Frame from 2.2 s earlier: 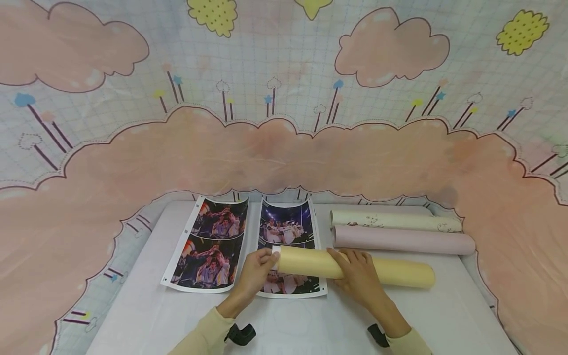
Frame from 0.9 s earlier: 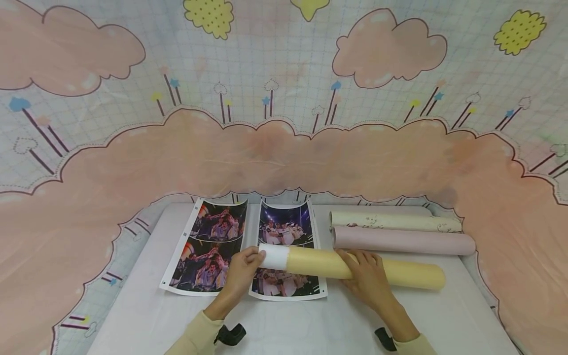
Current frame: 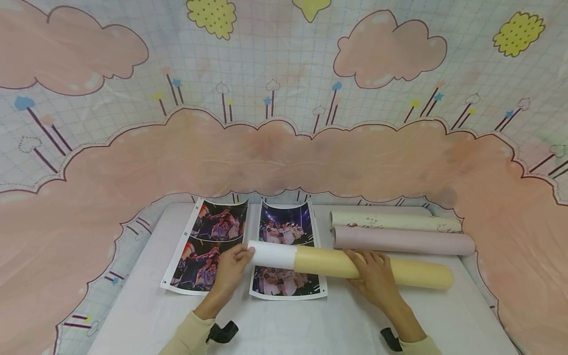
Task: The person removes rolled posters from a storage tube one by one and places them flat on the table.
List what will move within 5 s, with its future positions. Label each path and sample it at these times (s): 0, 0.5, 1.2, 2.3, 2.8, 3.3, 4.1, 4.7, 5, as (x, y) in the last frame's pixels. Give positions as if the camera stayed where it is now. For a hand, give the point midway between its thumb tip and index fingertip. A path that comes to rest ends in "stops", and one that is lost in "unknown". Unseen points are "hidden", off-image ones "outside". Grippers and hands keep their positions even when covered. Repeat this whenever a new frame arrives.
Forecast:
yellow poster tube: (375, 268) (377, 268) (382, 268) (390, 269) (400, 269) (414, 269) (412, 260) (407, 246) (405, 240)
World Champions poster: (272, 254) (271, 253) (268, 250) (262, 247) (258, 243) (249, 240) (248, 243) stops
pink poster tube: (403, 240) (403, 240) (403, 240) (403, 240) (403, 240) (403, 240) (403, 240) (399, 225) (396, 221)
cream floral poster tube: (395, 221) (395, 221) (395, 221) (395, 221) (395, 221) (395, 221) (395, 221) (392, 208) (389, 205)
left hand: (249, 251) (241, 246) (227, 241) (203, 234) (193, 232) (181, 229) (182, 230) (181, 233) (179, 234)
right hand: (340, 265) (343, 265) (347, 264) (357, 265) (366, 262) (378, 264) (378, 257) (374, 243) (374, 239)

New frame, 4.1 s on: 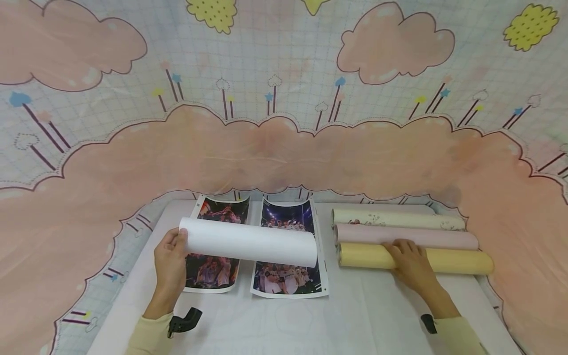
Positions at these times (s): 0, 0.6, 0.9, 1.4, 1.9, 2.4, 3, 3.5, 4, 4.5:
yellow poster tube: (415, 259) (410, 245) stops
World Champions poster: (249, 242) (249, 244) (248, 245) (263, 237) (290, 230) (308, 231) (297, 214) (289, 224) (293, 234) (305, 240)
pink poster tube: (406, 237) (402, 225) stops
cream floral poster tube: (399, 219) (395, 207) stops
left hand: (183, 228) (181, 231) (180, 232) (196, 226) (224, 216) (238, 213) (246, 221) (276, 232) (273, 237) (268, 239)
right hand: (380, 256) (376, 242) (376, 238) (356, 231) (323, 239) (320, 238) (322, 232) (309, 241) (326, 239) (336, 239)

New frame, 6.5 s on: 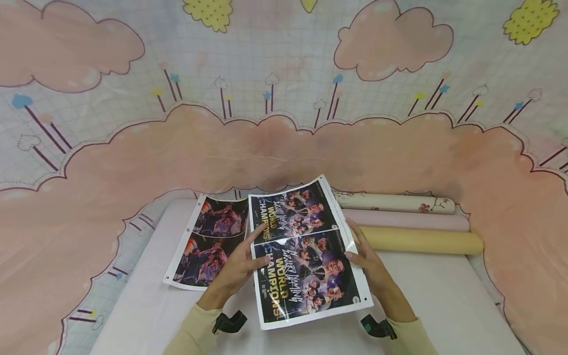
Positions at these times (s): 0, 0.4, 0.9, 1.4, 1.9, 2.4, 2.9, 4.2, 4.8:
World Champions poster: (304, 240) (283, 211) (275, 207) (278, 212) (298, 228) (304, 246) (322, 252) (369, 266) (392, 273)
left hand: (262, 240) (248, 226) (244, 227) (234, 229) (216, 232) (234, 237) (254, 246) (310, 259) (335, 269)
right hand: (341, 235) (354, 229) (320, 238) (323, 236) (350, 240) (356, 248) (371, 251) (410, 264) (431, 270)

